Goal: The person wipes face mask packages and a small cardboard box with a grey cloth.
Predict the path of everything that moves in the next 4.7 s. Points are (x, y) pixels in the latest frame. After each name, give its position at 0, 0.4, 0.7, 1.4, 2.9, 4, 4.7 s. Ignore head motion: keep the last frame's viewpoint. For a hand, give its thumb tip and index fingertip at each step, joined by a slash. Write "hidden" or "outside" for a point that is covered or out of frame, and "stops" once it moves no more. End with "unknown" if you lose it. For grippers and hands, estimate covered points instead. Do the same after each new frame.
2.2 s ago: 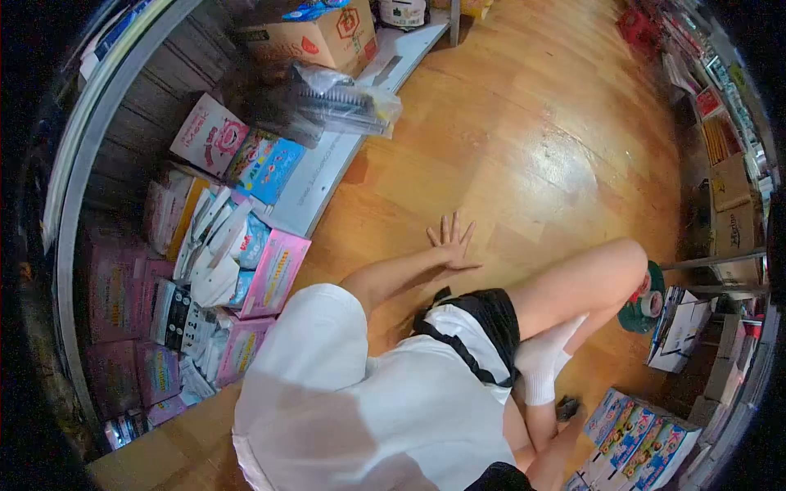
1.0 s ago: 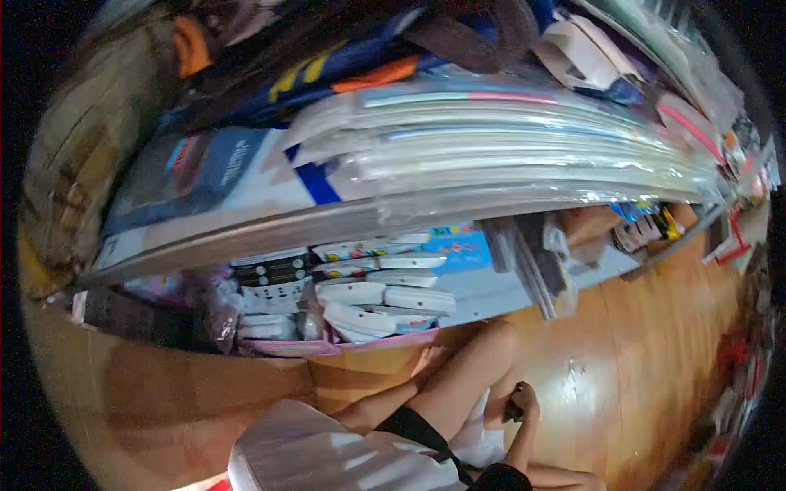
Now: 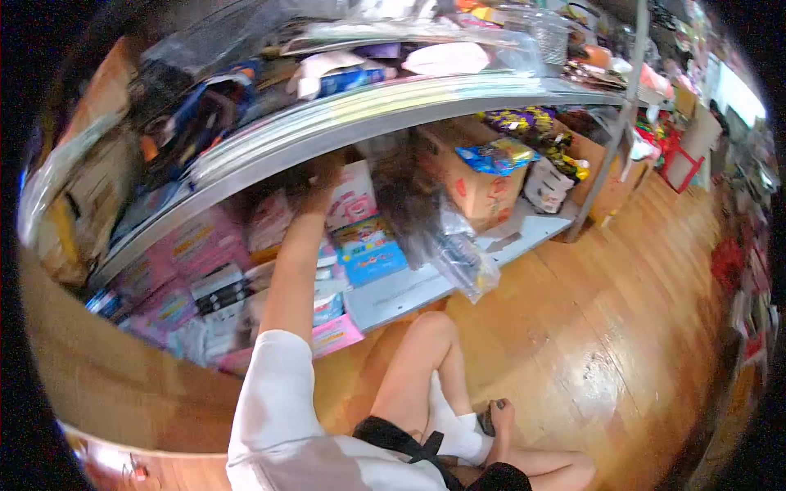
pink and white cardboard mask box: (349, 191) (350, 199) (369, 191) (533, 379) (523, 378) (525, 398) (522, 387)
grey cloth: (489, 420) (489, 419) (488, 420) (562, 451) (542, 421) (470, 354) (475, 347)
bunch of white patterned mask packets: hidden hidden hidden (550, 353) (525, 373) (525, 391) (525, 381)
left hand: (349, 167)/(342, 157) (339, 190)/(338, 186) (356, 179)/(356, 178) (511, 371)/(538, 360) (482, 348)/(485, 335) (465, 368)/(474, 365) (469, 356)/(478, 357)
right hand: (492, 402)/(496, 403) (493, 401)/(497, 402) (494, 402)/(497, 403) (587, 427)/(593, 412) (561, 398)/(566, 404) (473, 360)/(485, 333) (475, 354)/(483, 329)

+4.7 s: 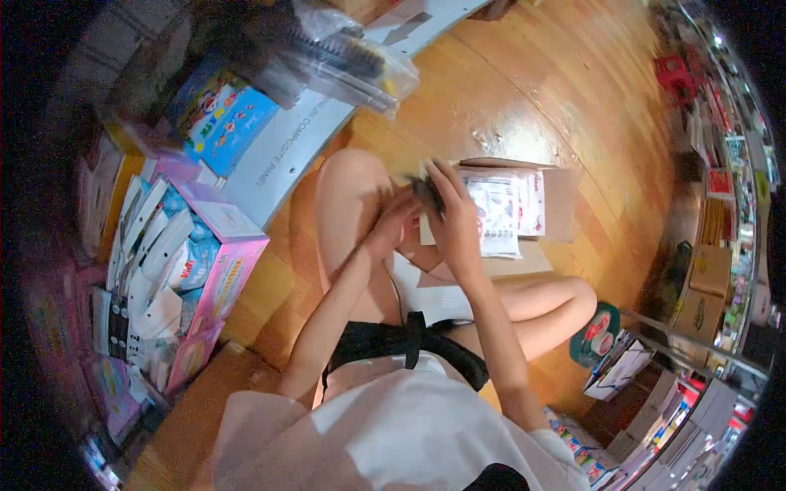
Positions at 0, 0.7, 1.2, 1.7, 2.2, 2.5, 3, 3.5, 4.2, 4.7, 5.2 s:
pink and white cardboard mask box: (497, 217) (502, 214) (502, 214) (502, 214) (502, 214) (502, 214) (481, 216) (487, 217) (493, 216) (490, 205) (490, 203)
grey cloth: (427, 195) (550, 304) (527, 282) (462, 275) (463, 274) (528, 286) (546, 224) (534, 269) (541, 243) (531, 158) (489, 151)
bunch of white patterned mask packets: (501, 211) (496, 211) (496, 211) (496, 211) (496, 211) (496, 211) (484, 210) (490, 210) (494, 212) (484, 205) (492, 207)
left hand: (416, 197)/(427, 191) (406, 199)/(404, 192) (468, 278)/(462, 266) (455, 284)/(457, 262) (451, 285)/(453, 268) (446, 278)/(446, 264) (434, 271)/(431, 257) (435, 274)/(434, 259) (477, 189)/(487, 168) (465, 189)/(481, 147) (456, 189)/(468, 142)
right hand: (431, 205)/(431, 165) (547, 319)/(561, 293) (525, 296)/(536, 270) (465, 284)/(468, 260) (466, 293)/(459, 269) (529, 298)/(532, 272) (550, 230)/(553, 204) (534, 284)/(533, 254) (545, 258)/(560, 228) (537, 171)/(548, 145) (505, 155)/(497, 136)

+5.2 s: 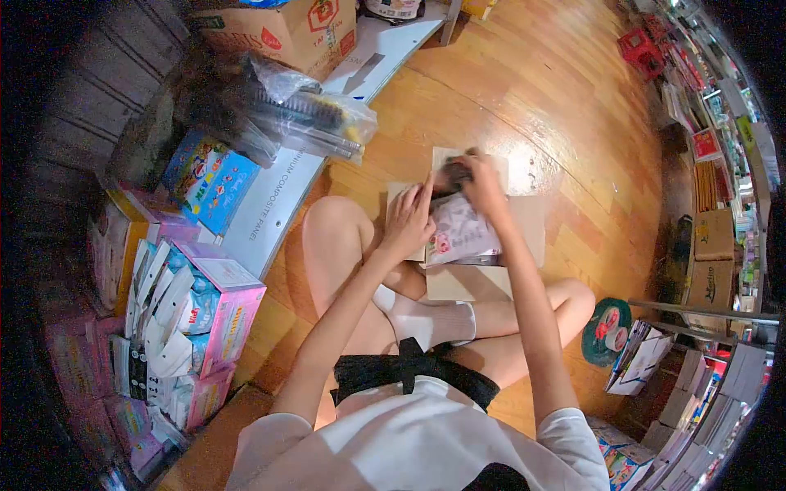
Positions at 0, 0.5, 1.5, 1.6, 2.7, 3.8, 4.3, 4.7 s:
grey cloth: (452, 176) (446, 171) (579, 261) (581, 260) (480, 230) (577, 238) (455, 215) (475, 227)
bunch of white patterned mask packets: (462, 228) (462, 230) (573, 207) (591, 220) (540, 257) stops
bunch of pale pink and white mask packets: hidden hidden (467, 228) (467, 228) (450, 221) (545, 214) stops
left hand: (427, 217)/(428, 172) (429, 220)/(420, 170) (417, 217)/(411, 173) (428, 219)/(424, 176) (424, 224)/(412, 181) (414, 225)/(402, 184) (414, 226)/(404, 185) (420, 225)/(411, 183)
right hand: (468, 176)/(457, 159) (459, 170)/(442, 152) (577, 226)/(578, 221) (588, 235)/(583, 236) (473, 242)/(460, 201) (571, 218)/(581, 215) (458, 241)/(459, 198) (456, 247)/(456, 201)

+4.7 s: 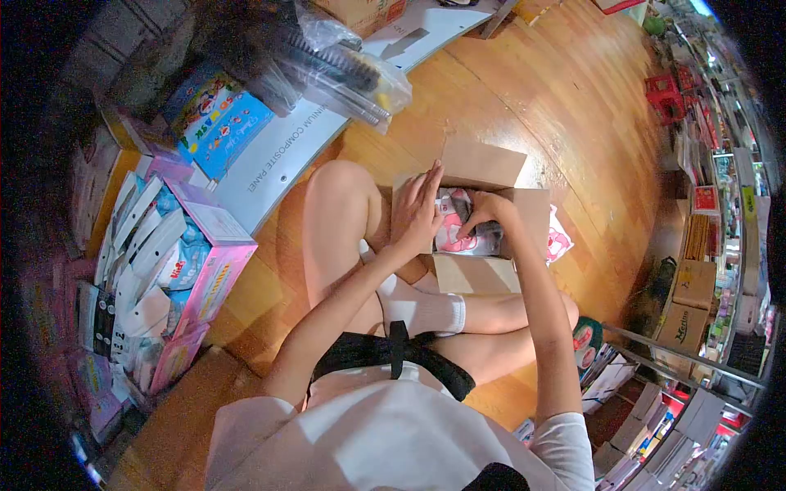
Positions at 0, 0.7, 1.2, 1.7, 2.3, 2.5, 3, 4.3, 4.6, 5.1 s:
pink and white cardboard mask box: (473, 218) (478, 223) (477, 224) (479, 223) (477, 223) (476, 222) (483, 223) (478, 121) (484, 134) (504, 158)
grey cloth: (484, 223) (466, 222) (483, 240) (584, 288) (550, 272) (552, 277) (546, 280) (534, 278) (534, 275) (562, 283)
bunch of pink bear mask packets: (457, 223) (455, 224) (466, 219) (607, 241) (568, 242) (568, 240) (590, 271) stops
left hand: (435, 210)/(438, 166) (437, 211)/(443, 167) (436, 209)/(440, 166) (436, 209)/(439, 165) (436, 209)/(440, 165) (435, 209)/(437, 164) (463, 267)/(467, 229) (439, 134)/(455, 133) (443, 130)/(449, 131) (482, 168)/(466, 165)
right hand: (463, 240)/(469, 193) (458, 246)/(471, 202) (483, 248)/(490, 218) (592, 260)/(588, 260) (564, 250)/(557, 252) (567, 256)/(575, 261) (543, 265)/(560, 248) (545, 269)/(540, 258) (552, 265)/(542, 258) (596, 294)/(586, 268)

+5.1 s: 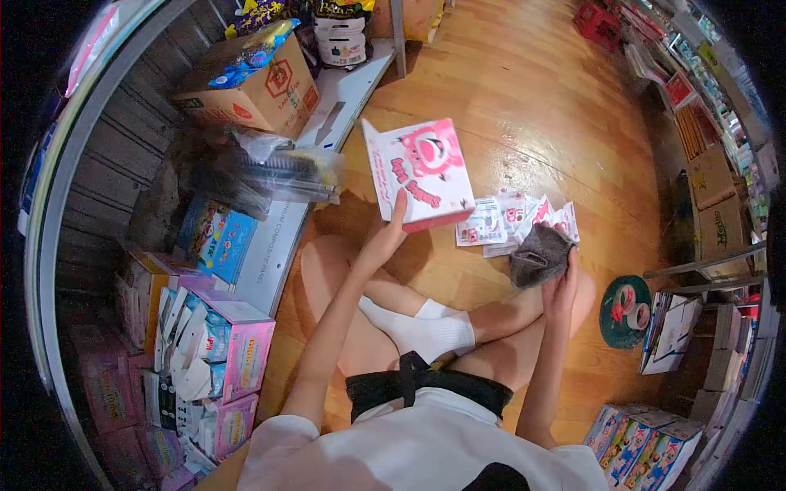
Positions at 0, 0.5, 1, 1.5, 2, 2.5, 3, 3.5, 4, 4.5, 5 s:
pink and white cardboard mask box: (421, 176) (454, 238) (452, 232) (449, 226) (448, 224) (444, 225) (440, 216) (440, 212) (438, 211) (439, 232) (431, 226)
grey cloth: (539, 255) (457, 259) (454, 262) (454, 249) (453, 262) (436, 218) (414, 215) (477, 194) (478, 238) (482, 241) (406, 273)
left hand: (399, 195)/(400, 198) (425, 246)/(431, 245) (419, 233)/(419, 229) (419, 224)/(422, 219) (417, 225)/(422, 220) (387, 241)/(399, 237) (375, 239)/(399, 227) (408, 214)/(417, 212) (406, 213)/(425, 216) (381, 213)/(403, 208) (365, 230)/(396, 223)
right hand: (579, 249)/(558, 229) (427, 289)/(430, 256) (428, 284)/(431, 254) (429, 268)/(433, 238) (426, 286)/(433, 254) (416, 246)/(414, 215) (408, 238)/(397, 207) (464, 195)/(472, 179) (471, 243)/(482, 225) (472, 269)/(471, 239) (405, 322)/(384, 299)

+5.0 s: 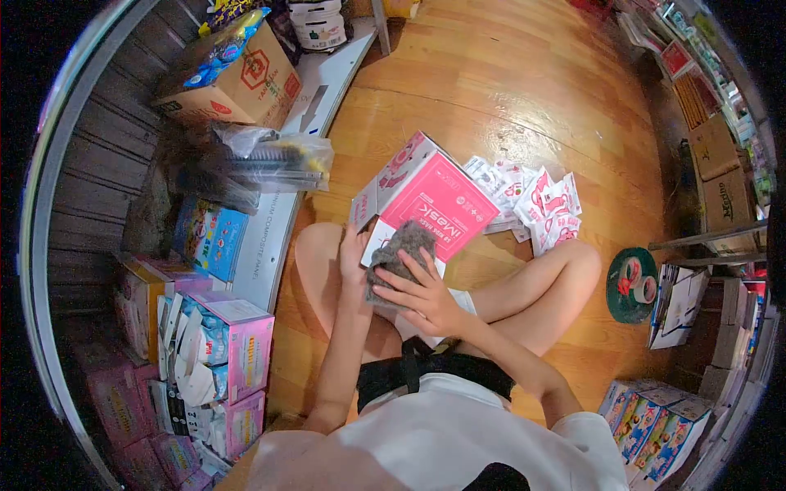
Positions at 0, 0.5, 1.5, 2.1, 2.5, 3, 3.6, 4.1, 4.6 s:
pink and white cardboard mask box: (424, 206) (400, 183) (422, 181) (437, 243) (481, 204) (421, 200) (399, 208) (403, 202) (407, 201)
grey cloth: (399, 259) (429, 170) (423, 246) (558, 242) (569, 221) (450, 258) (425, 211) (414, 223) (401, 211)
left hand: (354, 216)/(386, 206) (332, 218)/(359, 197) (355, 236)/(377, 220) (362, 247)/(375, 236) (417, 275)/(417, 262) (372, 233)/(325, 192) (433, 264)/(363, 229) (432, 262)/(384, 222) (430, 258)/(383, 222)
right hand: (401, 311)/(378, 288) (417, 207)/(416, 166) (408, 289)/(408, 260) (564, 249)/(570, 229) (580, 225)/(580, 202) (468, 255)/(452, 240) (412, 239)/(411, 205) (406, 248)/(398, 219) (388, 242)/(382, 214)

